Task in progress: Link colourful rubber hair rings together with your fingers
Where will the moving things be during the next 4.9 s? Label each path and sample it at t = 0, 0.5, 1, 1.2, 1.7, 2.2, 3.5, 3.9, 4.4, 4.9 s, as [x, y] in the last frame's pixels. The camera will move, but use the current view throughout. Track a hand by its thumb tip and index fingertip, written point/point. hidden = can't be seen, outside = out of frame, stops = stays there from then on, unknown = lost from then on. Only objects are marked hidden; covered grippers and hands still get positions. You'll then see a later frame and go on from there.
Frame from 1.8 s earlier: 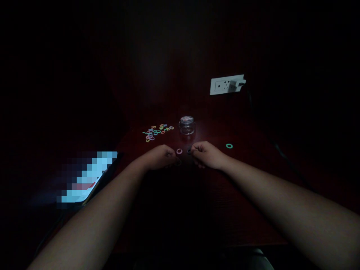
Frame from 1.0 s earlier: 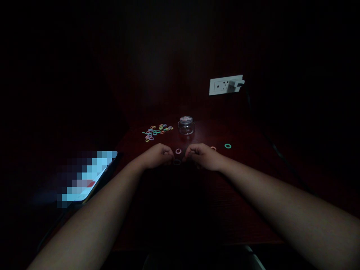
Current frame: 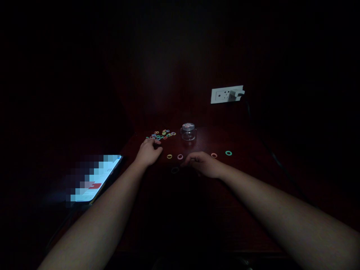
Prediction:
lavender hair ring: hidden hidden [157, 144] [158, 144] [160, 145] [168, 140] [187, 157] [187, 156] [189, 156] [191, 157]
left hand: [161, 148]/[160, 145] [164, 150]/[157, 145] [163, 150]/[156, 144] [165, 150]/[158, 144] [166, 149]/[162, 146] [169, 143]/[169, 139] [187, 158]/[184, 155] [189, 161]/[189, 158] [190, 160]/[189, 158] [191, 162]/[193, 157]
right hand: [189, 164]/[184, 167] [188, 169]/[180, 174] [188, 169]/[179, 171] [189, 168]/[181, 172] [188, 169]/[182, 172] [203, 141]/[200, 143] [188, 159]/[189, 161] [188, 159]/[192, 161] [190, 157]/[193, 157] [192, 158]/[195, 158]

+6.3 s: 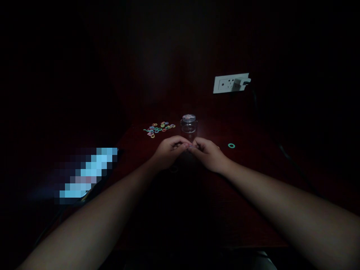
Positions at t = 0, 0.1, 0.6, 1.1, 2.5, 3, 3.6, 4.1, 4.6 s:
left hand: [189, 145]/[191, 146] [188, 144]/[189, 144] [189, 146]/[189, 141] [190, 148]/[187, 144] [191, 153]/[187, 150] [191, 153]/[186, 152] [191, 152]/[187, 151] [191, 152]/[187, 150] [189, 149]/[187, 149]

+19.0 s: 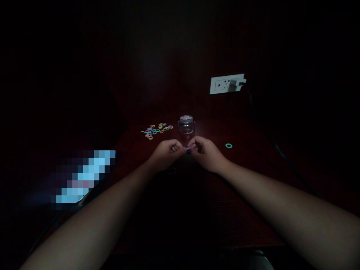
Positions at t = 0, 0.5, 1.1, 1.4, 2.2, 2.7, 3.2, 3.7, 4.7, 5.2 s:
left hand: [187, 150]/[183, 153] [187, 149]/[183, 154] [188, 151]/[185, 154] [189, 152]/[186, 149] [186, 154]/[186, 154] [184, 156]/[186, 154] [186, 156]/[186, 154] [184, 155]/[186, 154] [187, 151]/[184, 153] [187, 151]/[184, 153]

